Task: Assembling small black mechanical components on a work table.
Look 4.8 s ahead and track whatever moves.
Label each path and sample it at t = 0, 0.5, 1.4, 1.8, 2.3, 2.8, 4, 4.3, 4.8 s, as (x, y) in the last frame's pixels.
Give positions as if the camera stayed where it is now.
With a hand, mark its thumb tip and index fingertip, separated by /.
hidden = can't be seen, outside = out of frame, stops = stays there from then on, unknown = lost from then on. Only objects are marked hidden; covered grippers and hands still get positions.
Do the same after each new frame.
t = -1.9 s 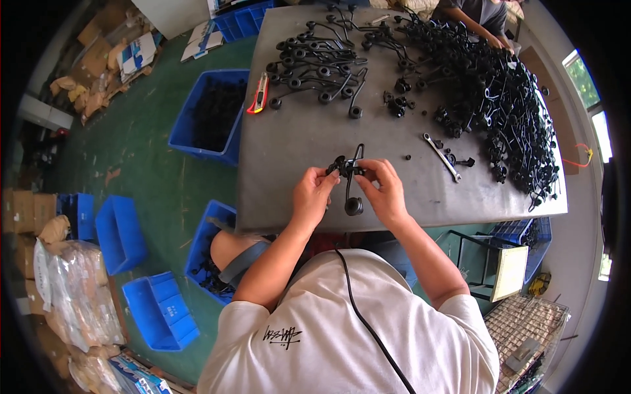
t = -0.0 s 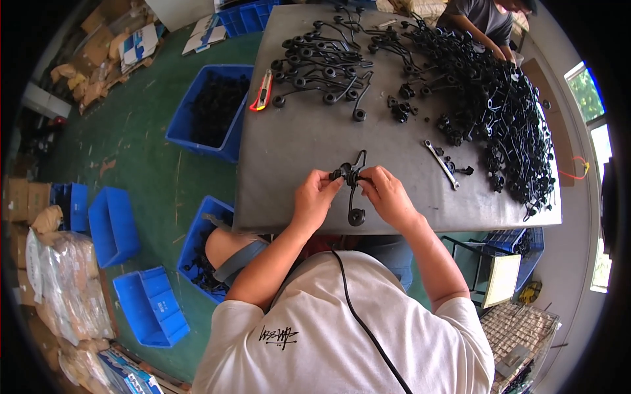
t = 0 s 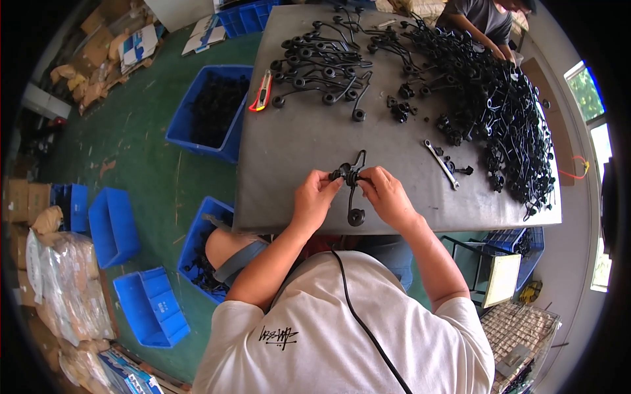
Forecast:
black wire spring arm with fitted clamp: (353, 182) (354, 184) (350, 183) (331, 172) (337, 170) (338, 170) hidden hidden hidden
silver wrench: (442, 164) (442, 164) (442, 164) (439, 161) (386, 186) (349, 209) (414, 159) stops
black V-shaped wire spring arm: (359, 97) (359, 97) (359, 97) (359, 97) (359, 97) (359, 97) (355, 110) (344, 145) (326, 154)
black clamp with bolt: hidden hidden hidden hidden hidden hidden hidden (401, 113) (371, 137)
left hand: (340, 179)/(332, 180) (341, 182)/(333, 182) (340, 186)/(329, 179) (325, 176)/(311, 169) (331, 183)/(312, 166) (330, 184)/(317, 168) (186, 264)/(175, 263) (283, 184)/(272, 161) (311, 171)/(318, 158)
right hand: (362, 184)/(364, 178) (360, 177)/(367, 182) (356, 176)/(363, 183) (440, 170)/(445, 163) (380, 181)/(380, 178) (352, 200)/(354, 193) (351, 133)/(362, 128) (393, 123)/(401, 107) (364, 144)/(376, 126)

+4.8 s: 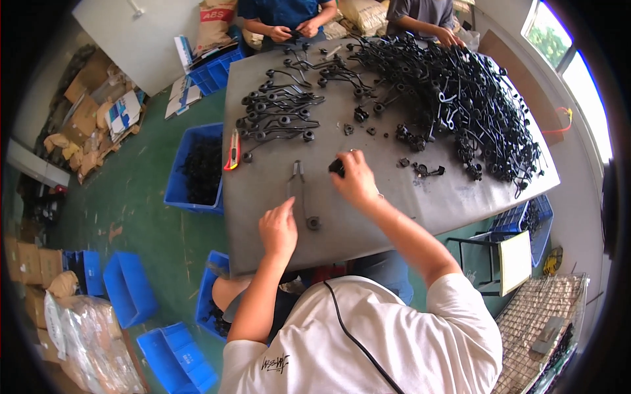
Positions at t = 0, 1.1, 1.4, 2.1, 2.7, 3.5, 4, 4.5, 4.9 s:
black V-shaped wire spring arm: (299, 194) (282, 200) (282, 200) (282, 200) (282, 200) (301, 198) (311, 204) stops
black clamp with bolt: (337, 167) (343, 196) (350, 193) (353, 189) (367, 186) (331, 192) (312, 203) stops
left hand: (289, 212)/(292, 199) (341, 204)/(337, 189) (344, 201)/(339, 186) (345, 196)/(341, 184) (340, 202)/(336, 188) (303, 218)/(292, 211) (308, 218)/(300, 199) (300, 202)/(288, 193) (314, 210)/(297, 201)
right hand: (333, 175)/(339, 156) (358, 195)/(357, 192) (362, 188)/(361, 185) (363, 190)/(359, 183) (369, 192)/(363, 177) (345, 196)/(336, 180) (324, 202)/(313, 188) (322, 201)/(308, 188) (321, 199)/(307, 187)

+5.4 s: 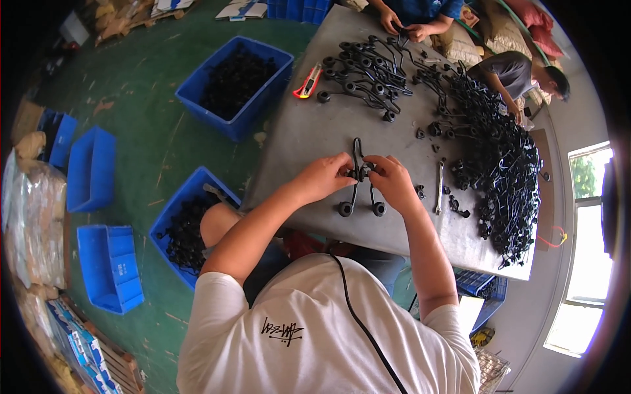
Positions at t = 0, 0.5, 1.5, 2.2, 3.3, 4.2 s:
small black clamp cap: (419, 192) (419, 192) (405, 178) (370, 168) hidden hidden
left hand: (353, 182)/(347, 168) (351, 183)/(354, 160) (354, 184)/(357, 160) (353, 185)/(356, 158) (352, 184)/(355, 160) (343, 175)/(336, 163)
right hand: (373, 176)/(366, 160) (367, 175)/(367, 158) (408, 182)/(403, 174) (366, 171)/(369, 167) (354, 168)/(360, 168) (389, 189)/(398, 179)

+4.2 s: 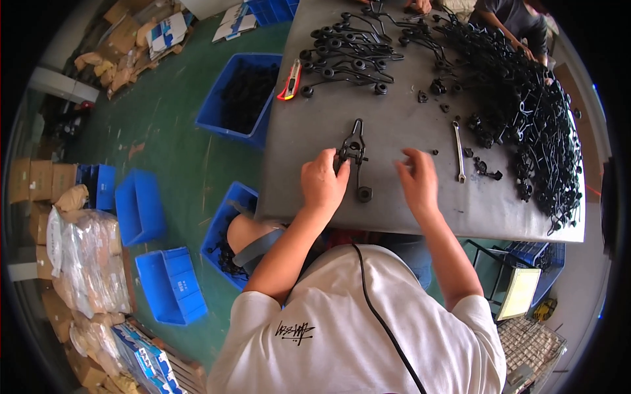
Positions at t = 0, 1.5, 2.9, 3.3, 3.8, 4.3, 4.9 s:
black V-shaped wire spring arm: (355, 160) (372, 170) (382, 172) (384, 175) (388, 172) stops
black clamp with bolt: (352, 151) (365, 160) (376, 162) (376, 163) (378, 160) stops
left hand: (345, 162)/(334, 153) (357, 165)/(354, 168) (367, 170)/(358, 170) (370, 169)/(360, 169) stops
right hand: (398, 164)/(405, 152) (429, 155)/(435, 146) (389, 175)/(391, 170) (393, 172)/(394, 170) (395, 164)/(400, 167) stops

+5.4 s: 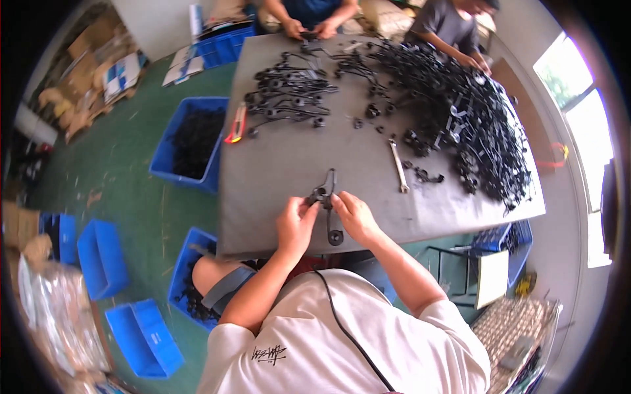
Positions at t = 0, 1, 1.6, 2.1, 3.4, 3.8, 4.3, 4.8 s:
silver wrench: (398, 165) (365, 218) (356, 170) (379, 183) (379, 183) (379, 183) (379, 183) (404, 167)
black V-shaped wire spring arm: (328, 204) (325, 194) (325, 192) (166, 244) hidden hidden hidden hidden
black clamp with bolt: (321, 196) (322, 189) (322, 186) (164, 241) hidden hidden hidden hidden
black V-shaped wire spring arm: (288, 121) (288, 121) (288, 121) (288, 121) (307, 196) (315, 199) (274, 170) (271, 175)
black clamp with bolt: hidden hidden hidden hidden hidden hidden (339, 186) (346, 197)
left hand: (317, 205)/(308, 202) (319, 205)/(302, 191) (317, 205)/(308, 190) (170, 255)/(159, 251) (301, 218)/(294, 188) (310, 214)/(309, 192) (281, 177)/(263, 157) (345, 210)/(342, 186)
right hand: (335, 198)/(341, 202) (351, 211)/(355, 207) (350, 167)/(348, 175) (377, 170)/(383, 166) (318, 190)/(308, 179) (408, 138)/(409, 126) (335, 189)/(343, 179) (387, 173)/(390, 168)

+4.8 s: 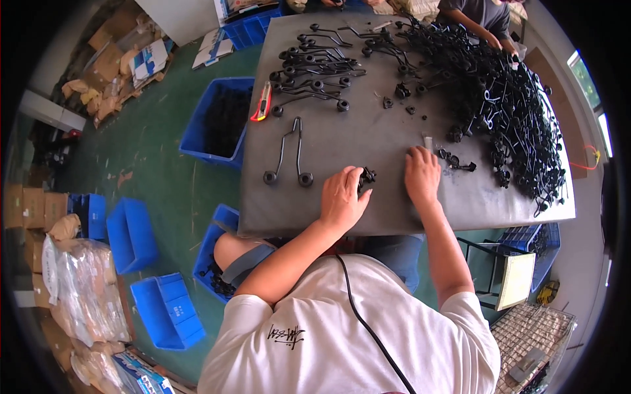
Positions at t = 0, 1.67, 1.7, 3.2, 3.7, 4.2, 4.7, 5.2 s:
silver wrench: (428, 148) (438, 158) stops
black V-shaped wire spring arm: (291, 154) (291, 154) (291, 154) (306, 157) (328, 173) stops
black clamp with bolt: (366, 177) (368, 171) (367, 170) (353, 165) (324, 168) stops
left hand: (366, 191)/(361, 165) (362, 176)/(364, 159) (362, 176)/(364, 159) (307, 174)/(295, 160) (327, 192)/(312, 175) (326, 180)/(313, 167) (320, 178)/(310, 165) (324, 178)/(318, 160)
right hand: (410, 154)/(414, 148) (378, 174)/(380, 169) (378, 174)/(380, 169) (365, 170)/(357, 152) (338, 169)/(329, 153) stops

